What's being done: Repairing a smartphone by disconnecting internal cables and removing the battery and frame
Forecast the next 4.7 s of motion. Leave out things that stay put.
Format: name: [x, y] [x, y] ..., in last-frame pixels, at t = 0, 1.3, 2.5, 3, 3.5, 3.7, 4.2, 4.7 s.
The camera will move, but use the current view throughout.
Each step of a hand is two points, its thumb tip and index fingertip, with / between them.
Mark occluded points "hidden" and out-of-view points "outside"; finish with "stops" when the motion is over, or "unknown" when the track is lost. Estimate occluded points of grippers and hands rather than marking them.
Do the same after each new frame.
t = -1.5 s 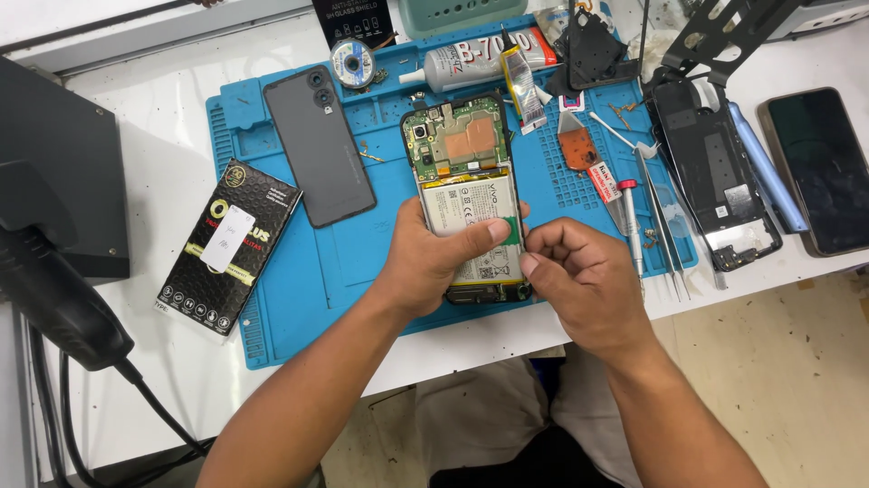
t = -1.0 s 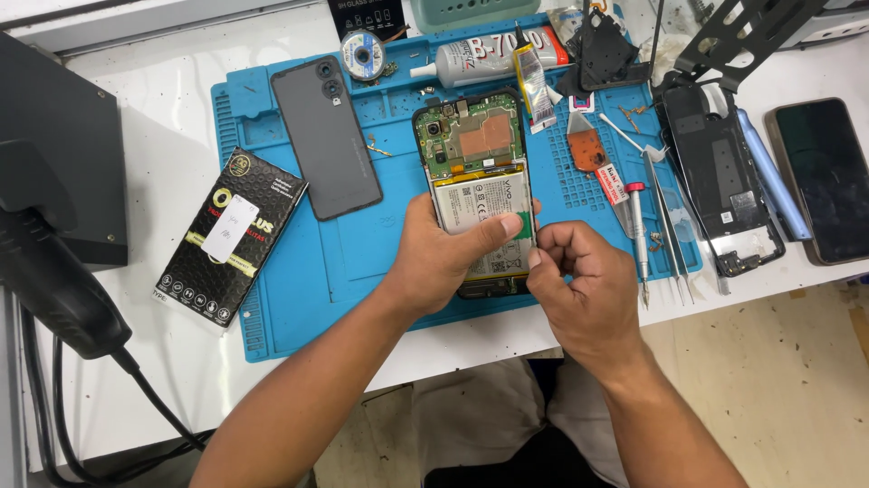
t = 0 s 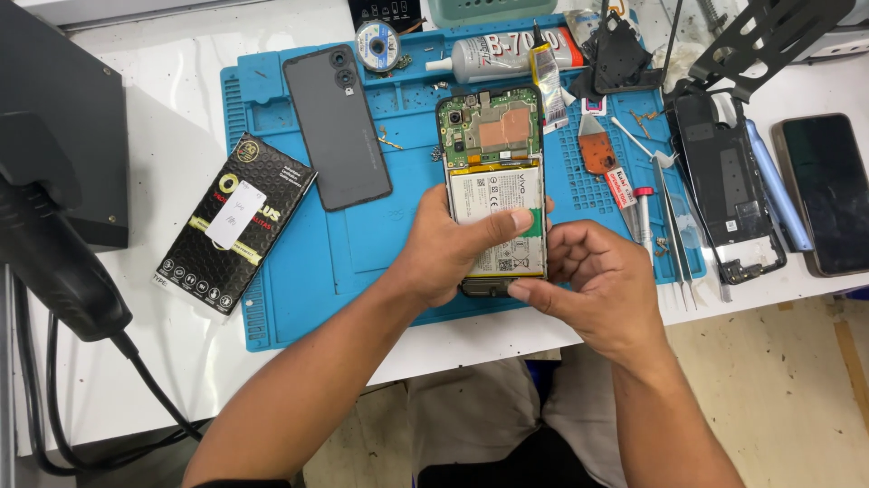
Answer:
opened smartphone with exposed battery: [494, 191] [523, 213] [574, 197] [551, 216] [511, 232] [507, 233] [502, 237] [503, 239]
left hand: [534, 216]/[520, 194] [509, 202]/[541, 186] [557, 249]/[555, 243] [562, 260]/[562, 241] [515, 199]/[513, 178] [511, 200]/[507, 180] [501, 206]/[503, 186] [504, 210]/[504, 186]
right hand: [524, 289]/[545, 252] [548, 194]/[546, 231] [599, 199]/[585, 220] [579, 220]/[570, 238] [537, 238]/[533, 253] [532, 239]/[530, 251] [524, 246]/[525, 260] [522, 252]/[521, 262]

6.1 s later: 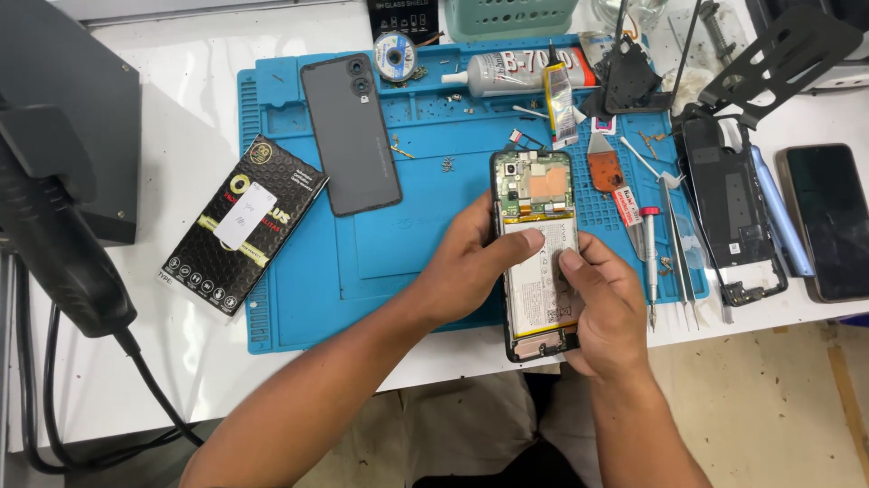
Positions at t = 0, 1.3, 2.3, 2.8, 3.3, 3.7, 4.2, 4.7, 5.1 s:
opened smartphone with exposed battery: [538, 253] [541, 264] [528, 260] [519, 259] [530, 259] [535, 258] [535, 273] [490, 328] [486, 337]
left hand: [542, 237]/[550, 209] [546, 250]/[573, 231] [520, 210]/[529, 201] [510, 213]/[522, 203] [523, 215]/[537, 196] [524, 220]/[541, 196] [488, 185]/[512, 183] [432, 204]/[480, 207] [415, 219]/[474, 220]
right hand: [576, 245]/[552, 237] [563, 244]/[542, 245] [560, 258]/[539, 251] [544, 272]/[529, 261] [554, 273]/[539, 260] [559, 259]/[538, 266] [559, 266]/[539, 266] [503, 300]/[480, 316] [493, 302]/[469, 315]

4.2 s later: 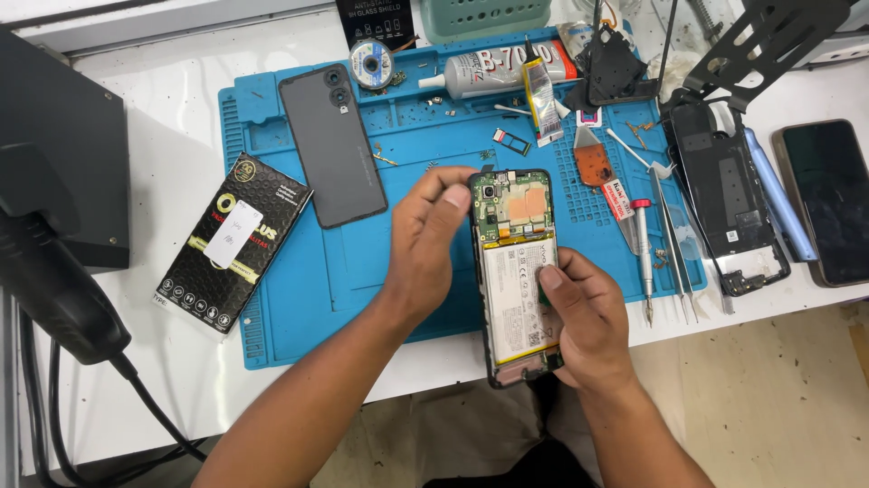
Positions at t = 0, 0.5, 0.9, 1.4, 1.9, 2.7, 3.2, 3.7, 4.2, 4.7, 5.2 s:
opened smartphone with exposed battery: [517, 275] [474, 334] [469, 343] [460, 366] [447, 368] [459, 363] [483, 352] stops
left hand: [462, 190]/[488, 185] [400, 215]/[454, 213] [381, 233]/[450, 226] [408, 220]/[448, 245] [467, 232]/[455, 270] [491, 234]/[475, 270] [505, 222]/[480, 265] stops
right hand: [544, 266]/[525, 267] [489, 303]/[469, 319] [479, 306]/[458, 319] [468, 328]/[456, 297] [471, 353]/[459, 284] [478, 347]/[452, 291] [499, 335]/[474, 298] [500, 334]/[479, 303] [498, 337]/[479, 303] [490, 335]/[477, 305] [488, 348]/[468, 299]

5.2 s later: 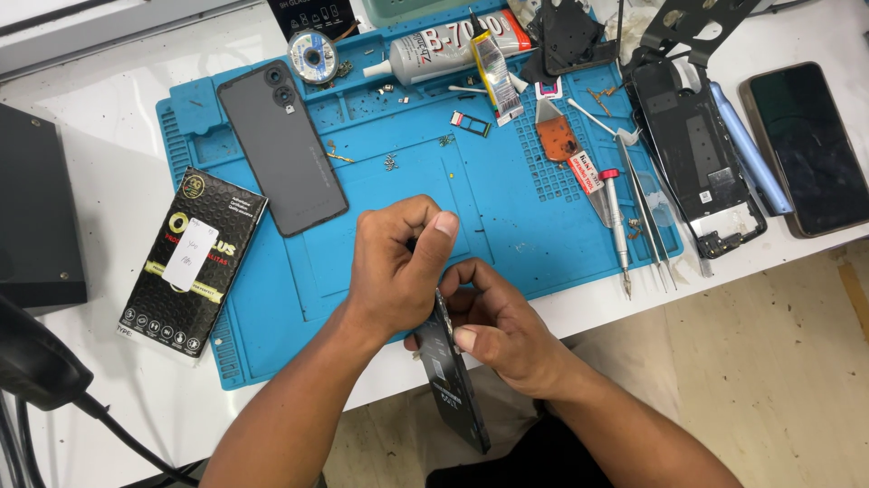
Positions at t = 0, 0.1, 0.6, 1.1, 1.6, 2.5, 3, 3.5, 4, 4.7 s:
opened smartphone with exposed battery: [445, 355] [446, 354] [436, 354] [426, 355] [424, 334] [512, 258] [538, 230] [522, 235] [461, 216] [398, 207]
left hand: [450, 211]/[436, 261] [450, 211]/[436, 261] [448, 212]/[437, 262] [434, 213]/[434, 261] [413, 191]/[412, 242] [409, 180]/[446, 177] [484, 216]/[502, 200] [510, 244]/[514, 192] [471, 236]/[478, 178] [372, 183]/[430, 160]
right hand: [449, 345]/[430, 294] [449, 346]/[430, 295] [450, 340]/[430, 296] [439, 342]/[420, 298] [444, 376]/[413, 306] [568, 302]/[467, 234] [580, 262]/[505, 198] [523, 268]/[514, 216] [457, 281]/[469, 203] [430, 326]/[453, 224]

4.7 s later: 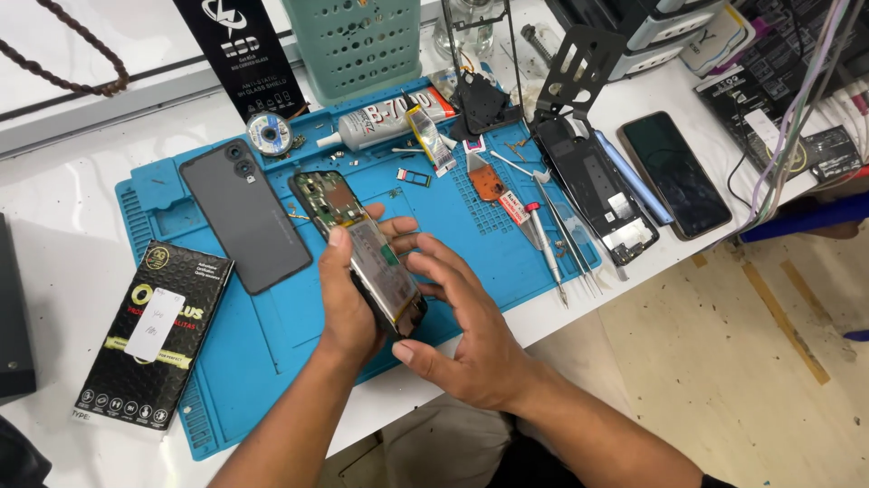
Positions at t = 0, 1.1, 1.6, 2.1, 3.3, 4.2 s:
opened smartphone with exposed battery: [360, 252] [342, 254] [343, 263] [346, 255] [365, 251] [370, 254]
black hollow phone frame: [483, 57] [483, 57] [483, 57] [483, 57] [478, 41] [479, 206]
left hand: [336, 233]/[383, 210] [319, 235]/[361, 215] [322, 239]/[359, 217] [327, 240]/[364, 201] [315, 222]/[400, 199] [323, 227]/[399, 200]
right hand: [401, 346]/[408, 259] [557, 396]/[555, 380] [615, 298]/[611, 297] [660, 311]/[665, 307] [435, 75]/outside [466, 219]/[471, 169]

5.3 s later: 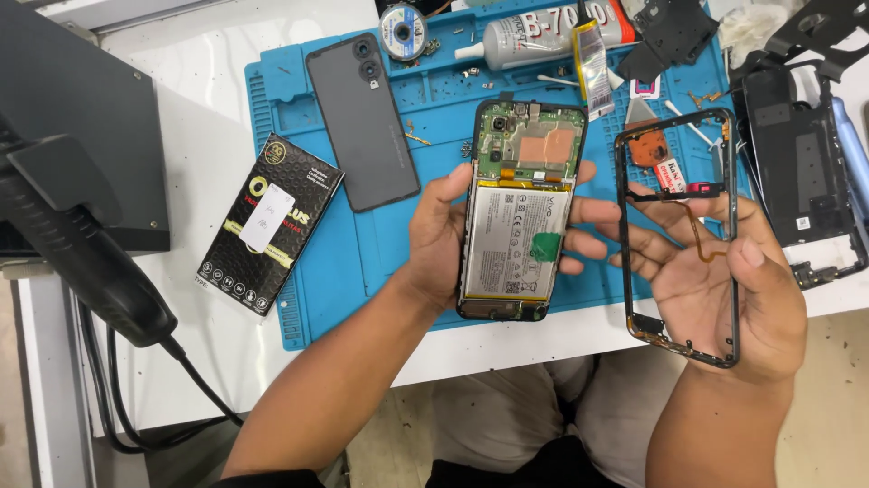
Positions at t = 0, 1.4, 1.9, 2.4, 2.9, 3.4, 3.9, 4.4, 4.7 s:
opened smartphone with exposed battery: [521, 210] [521, 208] [532, 219] [526, 218] [511, 204] [521, 215] [521, 215] [499, 198] [502, 196]
black hollow phone frame: [678, 237] [732, 178] [678, 60] [678, 82] stops
left hand: [470, 168]/[593, 170] [473, 169]/[588, 166] [486, 183]/[599, 183] [479, 172]/[592, 178] [467, 161]/[559, 158] [462, 163]/[586, 170] [458, 159]/[591, 170] [432, 145]/[558, 146] [433, 143]/[560, 144]
right hand: [738, 247]/[698, 211] [736, 196]/[754, 151] [629, 85]/[677, 34] [631, 101]/[690, 40] [631, 107]/[686, 42] [630, 114]/[686, 48] [653, 130]/[707, 57] [648, 142]/[697, 64] [640, 144]/[697, 60]

